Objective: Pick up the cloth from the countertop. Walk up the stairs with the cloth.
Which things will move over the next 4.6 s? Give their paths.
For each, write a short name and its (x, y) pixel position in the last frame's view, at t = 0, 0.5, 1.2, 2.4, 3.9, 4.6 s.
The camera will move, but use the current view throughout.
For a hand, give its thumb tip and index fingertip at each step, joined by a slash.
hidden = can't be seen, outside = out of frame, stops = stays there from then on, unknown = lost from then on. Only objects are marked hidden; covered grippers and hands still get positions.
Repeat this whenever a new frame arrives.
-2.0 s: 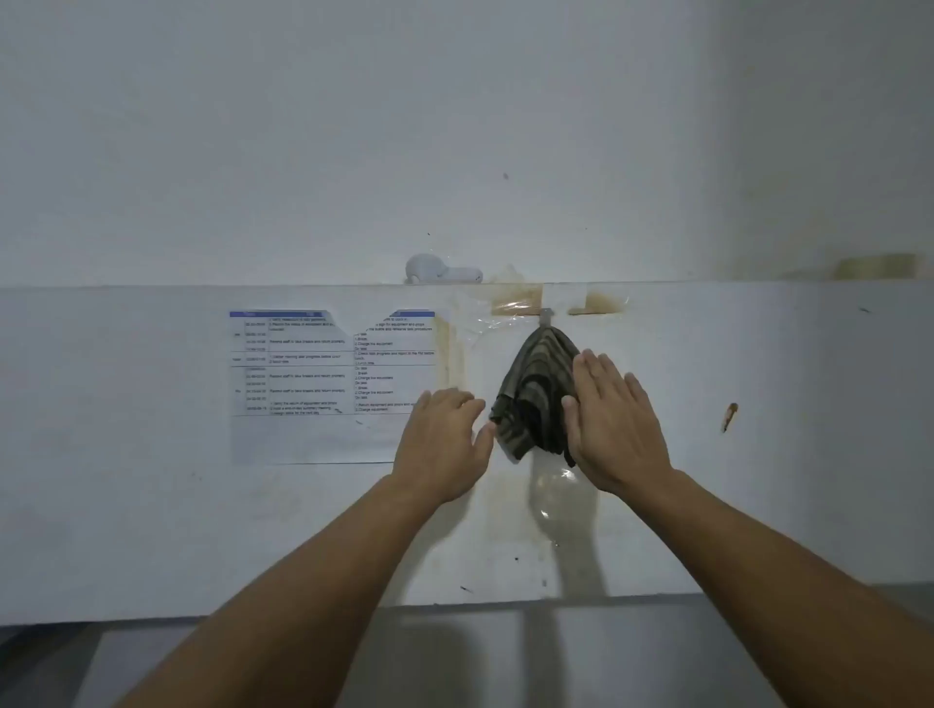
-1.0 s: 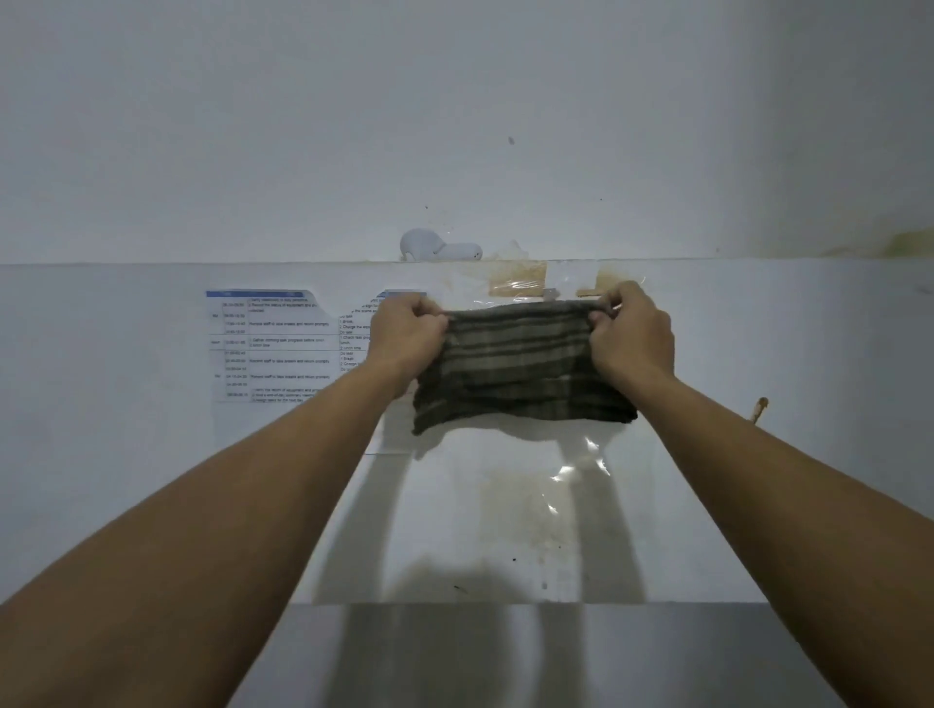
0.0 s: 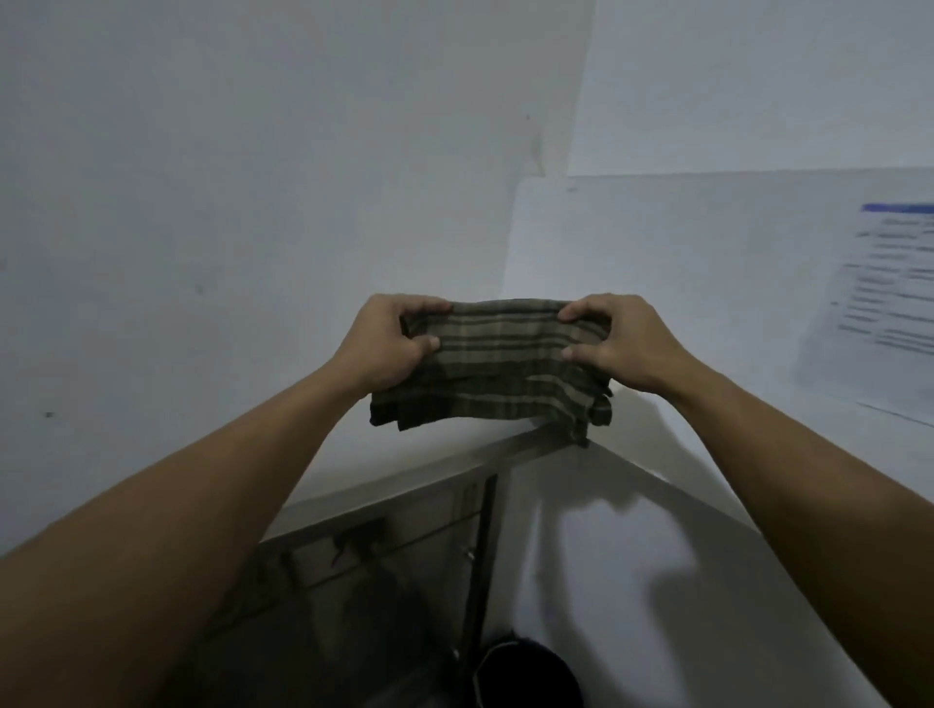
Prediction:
green plaid cloth: (493, 361) (163, 399) hidden hidden hidden hidden
left hand: (441, 339)/(452, 305) (73, 423)/(53, 357) unknown
right hand: (561, 355)/(556, 324) (255, 359)/(227, 336) unknown

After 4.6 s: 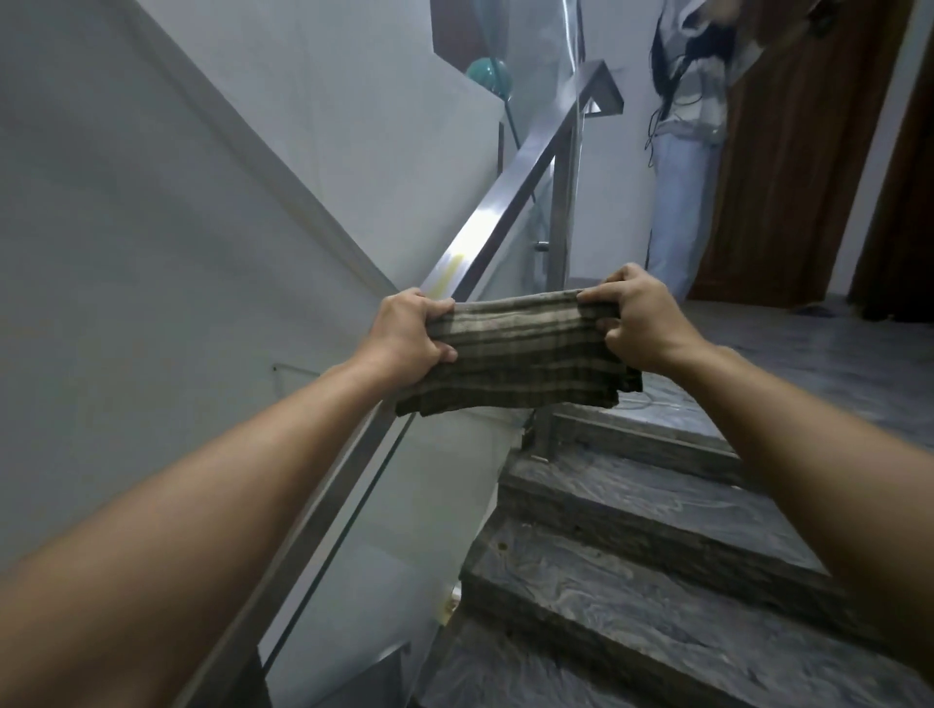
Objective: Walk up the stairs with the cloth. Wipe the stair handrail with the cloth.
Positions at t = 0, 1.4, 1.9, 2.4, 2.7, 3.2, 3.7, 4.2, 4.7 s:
green plaid cloth: (520, 352) (505, 203) (501, 201) (498, 205) (494, 208) (483, 231) (454, 281) (397, 376) (270, 560)
left hand: (459, 352)/(449, 296) (493, 223)/(494, 192) (505, 218)/(495, 195) (503, 224)/(486, 195) (502, 227)/(480, 197) (488, 256)/(462, 220) (459, 310)/(421, 270) (390, 423)/(346, 369) (258, 639)/(181, 578)
right hand: (596, 321)/(580, 295) (519, 159)/(518, 166) (519, 180)/(511, 161) (521, 197)/(501, 169) (518, 211)/(494, 168) (504, 230)/(476, 193) (481, 277)/(451, 238) (430, 352)/(375, 324) (327, 525)/(253, 495)

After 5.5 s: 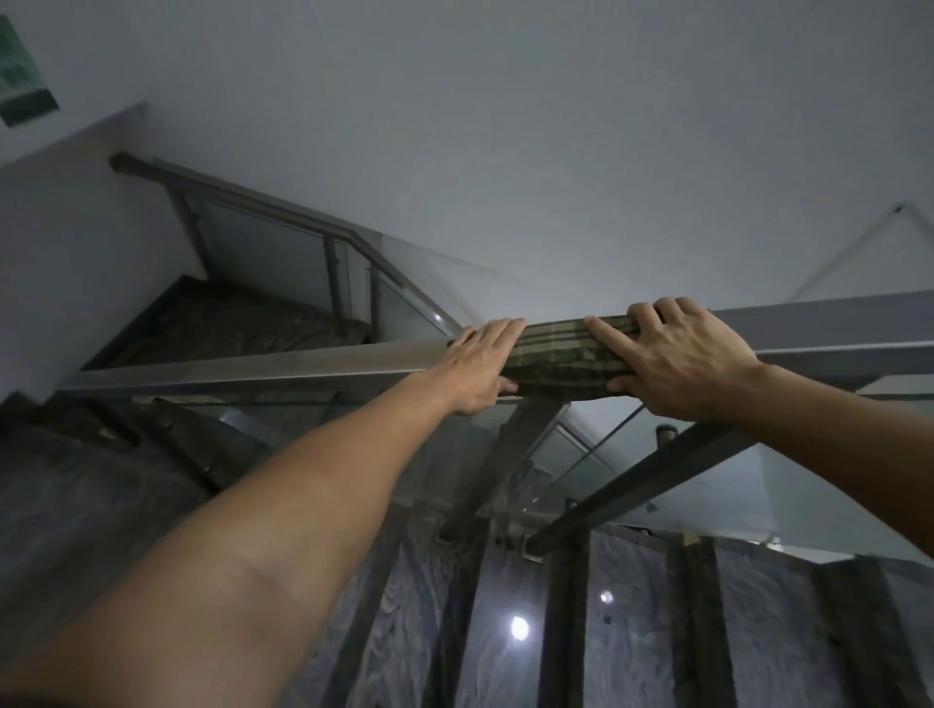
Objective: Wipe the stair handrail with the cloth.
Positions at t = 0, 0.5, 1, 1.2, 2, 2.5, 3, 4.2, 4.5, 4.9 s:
green plaid cloth: (560, 358) (406, 368) (285, 380) (263, 378) (155, 384) (109, 386) (93, 387) (71, 379) stops
left hand: (518, 383)/(524, 315) (382, 390)/(392, 328) (270, 394)/(280, 347) (245, 394)/(255, 349) (148, 397)/(155, 358) (104, 398)/(110, 363) (86, 400)/(94, 365) (51, 392)/(85, 368) (61, 388)/(78, 363) (82, 393)/(91, 376)
right hand: (601, 380)/(588, 307) (428, 384)/(415, 328) (294, 390)/(290, 345) (274, 390)/(272, 347) (151, 393)/(153, 358) (106, 396)/(111, 362) (88, 393)/(109, 366) (68, 384)/(87, 367) (61, 386)/(81, 372) (52, 387)/(59, 379)

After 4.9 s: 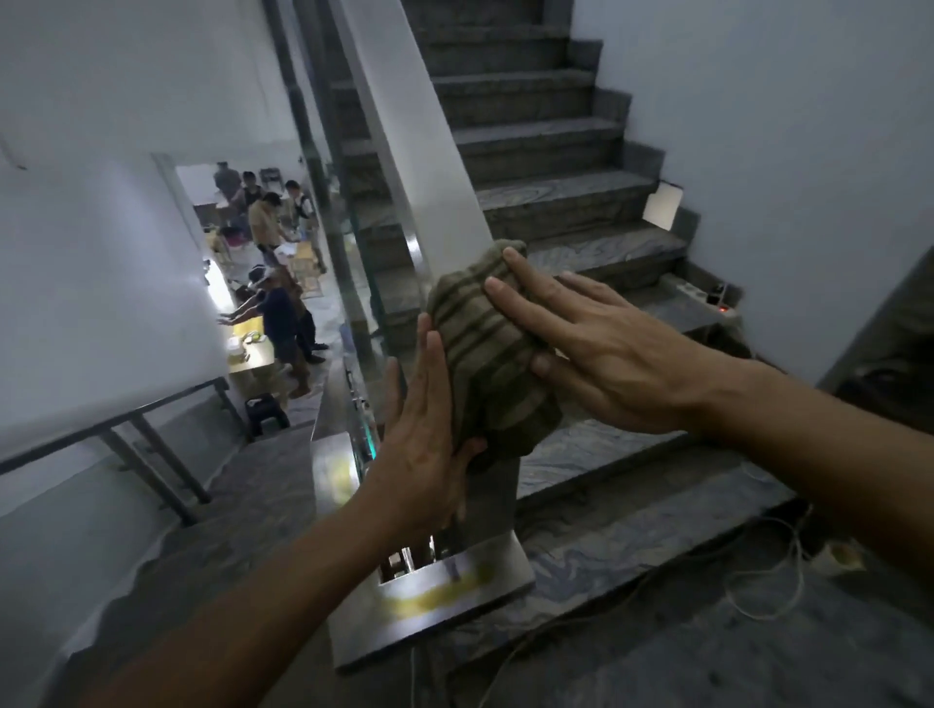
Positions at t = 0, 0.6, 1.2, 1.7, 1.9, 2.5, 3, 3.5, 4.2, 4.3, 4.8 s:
green plaid cloth: (487, 358) (473, 474) (470, 574) (406, 604) (425, 594) (379, 604) (369, 576) (342, 561) (328, 491) (329, 486) (301, 471)
left hand: (487, 430)/(432, 331) (411, 556)/(446, 461) (425, 630)/(455, 551) (342, 678)/(389, 568) (384, 633)/(395, 560) (366, 604)/(355, 564) (351, 557)/(350, 507) (344, 525)/(359, 483) (339, 459)/(342, 425) (337, 451)/(339, 423) (294, 433)/(302, 457)
right hand: (533, 353)/(497, 271) (503, 503)/(504, 442) (509, 599)/(499, 528) (438, 638)/(448, 563) (457, 616)/(479, 552) (410, 660)/(426, 596) (397, 641)/(394, 577) (311, 648)/(344, 574) (305, 542)/(335, 488) (307, 529)/(335, 476) (310, 470)/(321, 430)

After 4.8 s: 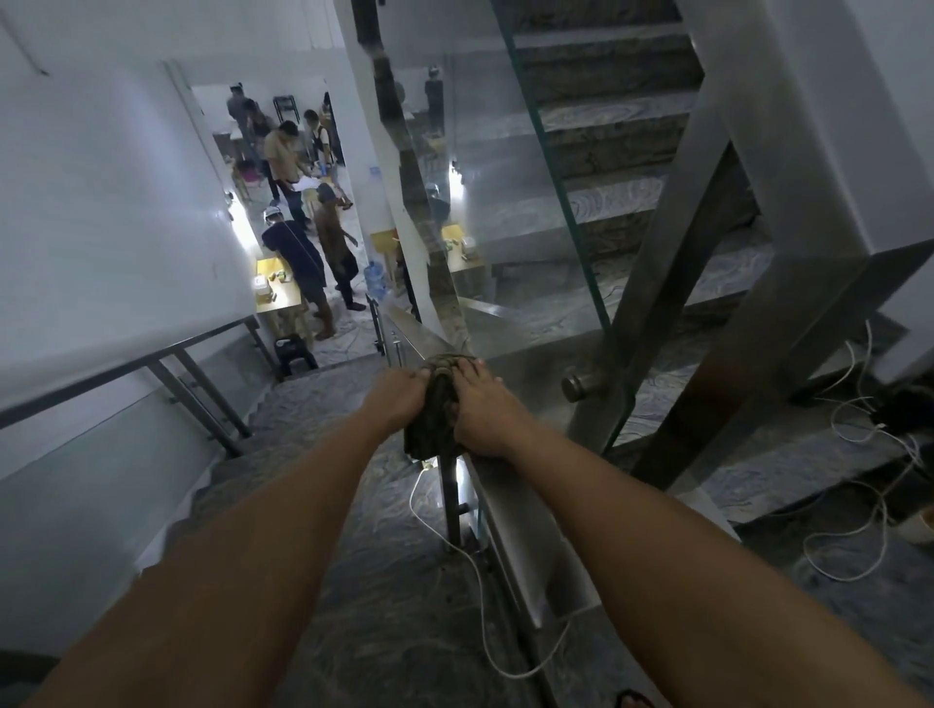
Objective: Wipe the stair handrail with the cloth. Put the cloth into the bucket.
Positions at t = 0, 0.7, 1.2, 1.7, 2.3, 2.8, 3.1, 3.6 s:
green plaid cloth: (436, 409) (513, 523) (621, 554) (735, 574) outside outside outside outside
left hand: (426, 365)/(431, 394) (504, 472)/(507, 451) (635, 611)/(596, 536) (698, 603)/(709, 560) outside outside outside outside
right hand: (452, 407)/(455, 363) (533, 578)/(515, 506) (709, 589)/(673, 516) (796, 598)/(765, 563) outside outside outside outside

